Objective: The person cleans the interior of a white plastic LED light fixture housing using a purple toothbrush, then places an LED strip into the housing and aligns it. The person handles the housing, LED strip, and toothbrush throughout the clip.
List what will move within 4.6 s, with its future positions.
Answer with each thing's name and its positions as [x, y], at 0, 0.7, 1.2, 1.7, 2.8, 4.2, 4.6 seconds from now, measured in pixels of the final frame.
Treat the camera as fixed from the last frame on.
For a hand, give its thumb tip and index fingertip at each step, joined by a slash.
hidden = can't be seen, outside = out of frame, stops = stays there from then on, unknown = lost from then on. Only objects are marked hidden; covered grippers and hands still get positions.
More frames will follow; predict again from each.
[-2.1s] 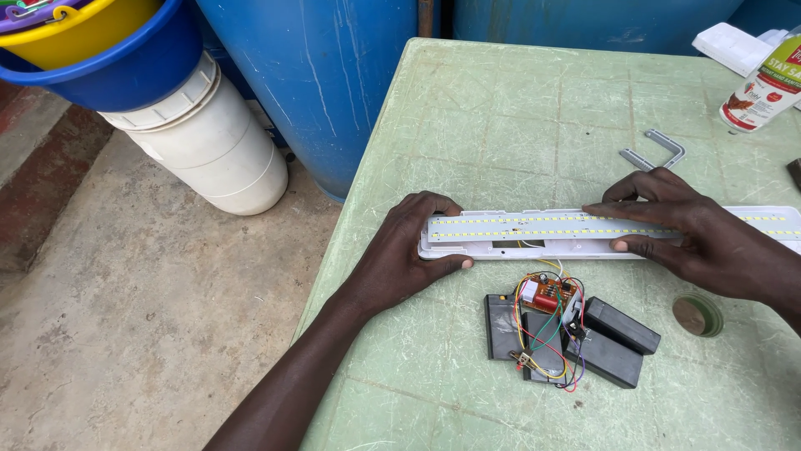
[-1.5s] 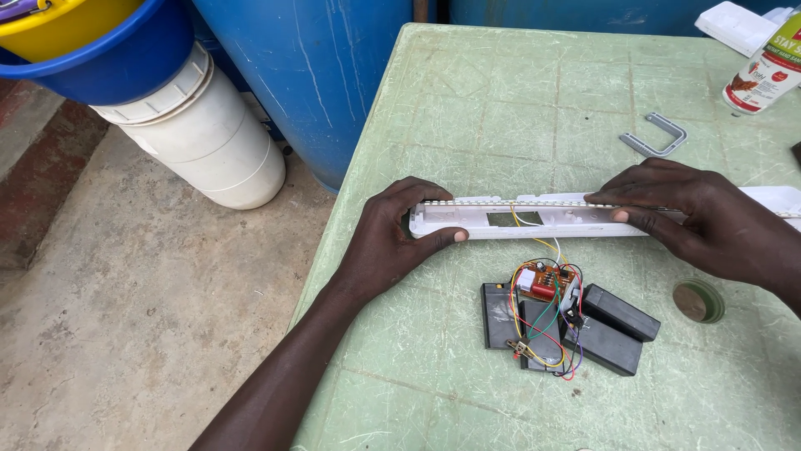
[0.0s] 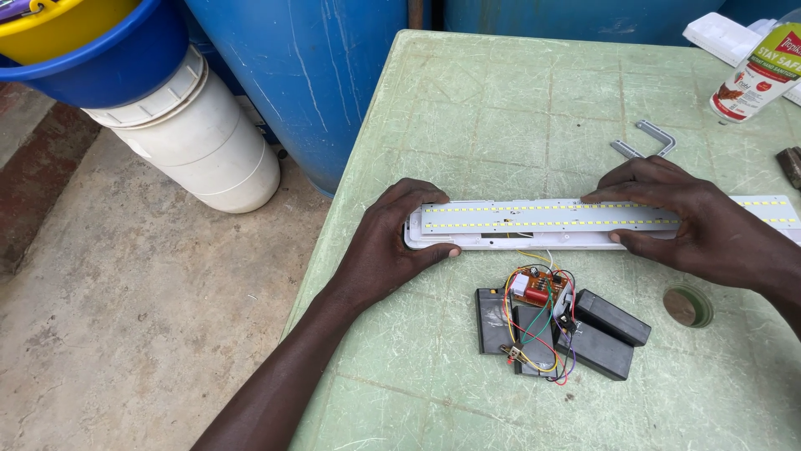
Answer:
left hand: [460, 251]/[450, 202] [462, 251]/[454, 204] [454, 229]/[462, 203] [453, 232]/[459, 207] [592, 232]/[603, 207] [590, 227]/[595, 206] [592, 224]/[592, 205]
right hand: [617, 240]/[584, 202] [614, 244]/[579, 208] [614, 229]/[578, 205] [783, 162]/[753, 139] [799, 224]/[771, 211] [747, 231]/[758, 205] [749, 229]/[751, 204]

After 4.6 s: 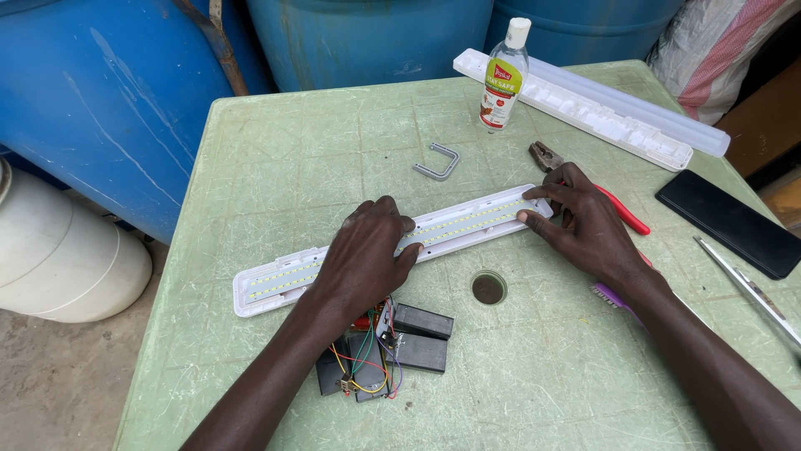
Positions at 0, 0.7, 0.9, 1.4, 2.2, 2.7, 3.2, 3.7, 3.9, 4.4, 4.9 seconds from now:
white plastic light housing: [423, 248] [429, 246] [438, 242] [430, 245] stops
LED strip: [418, 233] [429, 229] [438, 227] [428, 227] [424, 232] stops
left hand: [410, 246]/[410, 228] [415, 251]/[418, 248] [419, 247]/[421, 252] [418, 248]/[420, 234] [420, 246]/[421, 219] [419, 248]/[421, 219] [420, 248]/[421, 223] [420, 247]/[422, 220] [420, 247]/[423, 216] [421, 249]/[424, 221] [420, 250]/[425, 228]
right hand: [523, 217]/[521, 197] [515, 217]/[515, 218] [514, 218]/[514, 219] [510, 212]/[518, 216] [512, 215]/[519, 216] [531, 196]/[522, 191] [522, 208]/[515, 197] [517, 215]/[513, 201] [517, 213]/[510, 199] [524, 206]/[512, 196] [550, 182]/[532, 166]

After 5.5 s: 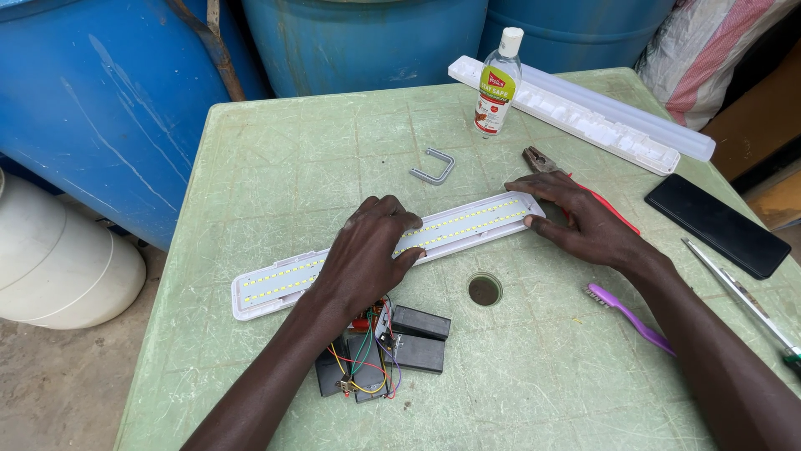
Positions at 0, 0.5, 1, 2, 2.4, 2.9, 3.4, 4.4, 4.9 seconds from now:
white plastic light housing: [423, 248] [422, 249] [425, 250] [430, 252] [411, 261] [411, 261] [409, 242] [396, 245] [365, 231]
LED strip: [418, 236] [420, 237] [420, 239] [428, 239] [406, 238] [414, 245] [487, 247] [509, 237] [492, 242]
left hand: [414, 253]/[419, 228] [414, 254]/[418, 230] [417, 258]/[422, 226] [421, 259]/[421, 224] [416, 254]/[420, 216] [296, 276]/[290, 209] [281, 316]/[265, 265] [279, 318]/[248, 264] [257, 308]/[214, 262]
right hand: [525, 218]/[507, 185] [521, 232]/[503, 192] [524, 237]/[506, 183] [523, 240]/[505, 191] [518, 246]/[520, 143] [517, 247]/[483, 209] [588, 261]/[554, 224] [617, 243]/[578, 214] [604, 271]/[567, 228]

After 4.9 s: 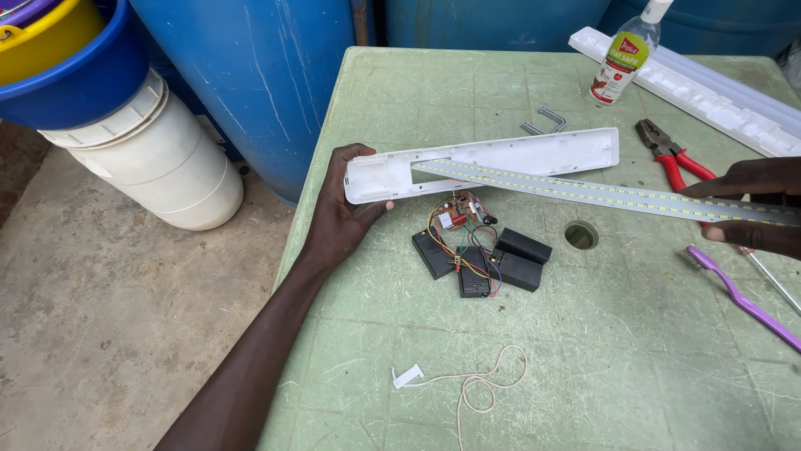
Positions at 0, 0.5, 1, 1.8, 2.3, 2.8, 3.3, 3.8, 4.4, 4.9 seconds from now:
white plastic light housing: [488, 158] [502, 162] [500, 164] [527, 153] [585, 171] [634, 185] [713, 206] [647, 167] [570, 159] [532, 149]
LED strip: [595, 194] [602, 208] [605, 207] [516, 177] [507, 184] [507, 184] [504, 156] [499, 163] [510, 167] [510, 167]
left hand: [396, 200]/[373, 154] [401, 200]/[380, 156] [403, 204]/[382, 157] [439, 213]/[409, 156] [447, 213]/[430, 149] [469, 185]/[470, 113] [491, 176]/[500, 149] [497, 182]/[493, 153] [448, 108]/[451, 99] [412, 131]/[413, 119]
right hand: [708, 232]/[677, 189] [729, 258]/[708, 211] [716, 243]/[694, 205] [542, 207]/[543, 175] [627, 233]/[614, 112] [659, 226]/[658, 151] [750, 248]/[754, 173] [673, 209]/[694, 148] [623, 159]/[603, 204] [582, 146]/[578, 93]

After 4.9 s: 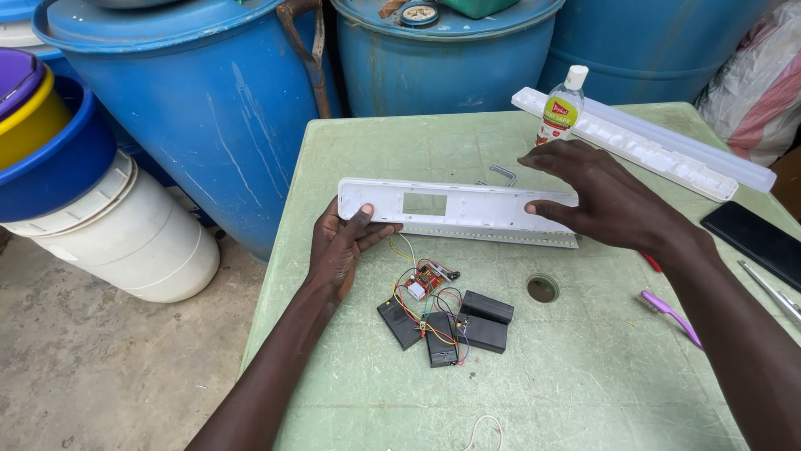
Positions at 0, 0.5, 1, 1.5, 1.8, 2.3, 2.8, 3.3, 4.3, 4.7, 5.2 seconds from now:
white plastic light housing: [488, 208] [433, 160] [423, 151] [436, 113] [489, 154] [513, 199] [521, 212] [422, 149] [519, 219] [508, 222] [513, 213]
LED strip: [466, 233] [446, 226] [440, 226] [447, 214] [441, 217] [405, 221] [399, 227] [478, 228] [361, 268] [366, 274] [379, 282]
left hand: [370, 206]/[373, 191] [332, 199]/[330, 190] [309, 203]/[313, 193] [306, 206]/[311, 200] [331, 220]/[343, 215] [355, 239]/[360, 243] [362, 242]/[366, 248] [302, 227]/[304, 222] [402, 204]/[400, 201] [394, 204]/[395, 196] [272, 213]/[277, 208]
right hand: [529, 210]/[518, 161] [511, 245]/[505, 204] [498, 255]/[491, 230] [509, 251]/[506, 221] [504, 254]/[504, 226] [484, 264]/[478, 227] [467, 261]/[460, 226] [545, 272]/[539, 238] [427, 270]/[408, 233] [512, 252]/[509, 197] [523, 244]/[519, 192]

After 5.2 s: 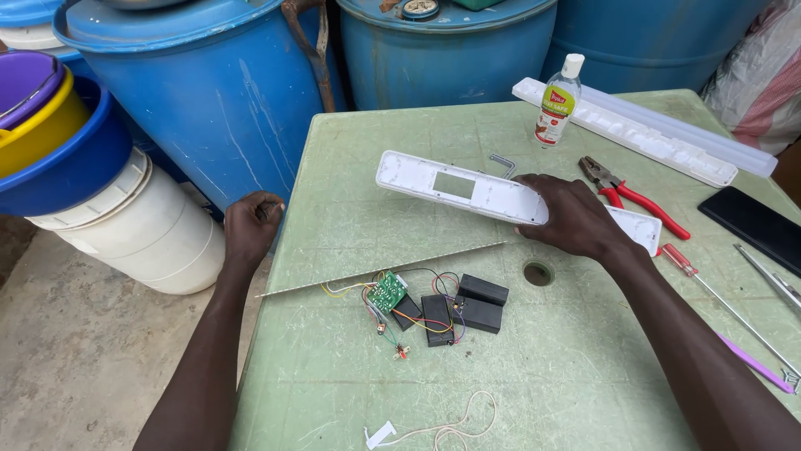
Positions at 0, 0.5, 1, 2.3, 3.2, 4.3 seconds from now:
white plastic light housing: [511, 200] [512, 207] [538, 201] [509, 228] [489, 231] [490, 216]
LED strip: [382, 271] [396, 269] [387, 246] [420, 210] [449, 209] [476, 232]
left hand: [278, 204]/[283, 199] [326, 311]/[330, 277] [294, 302]/[308, 264] [330, 258]/[340, 219] [363, 256]/[372, 216] [382, 253]/[397, 217]
right hand: [520, 230]/[516, 179] [524, 235]/[518, 186] [545, 233]/[541, 180] [513, 254]/[506, 208] [495, 254]/[495, 201] [539, 260]/[529, 175]

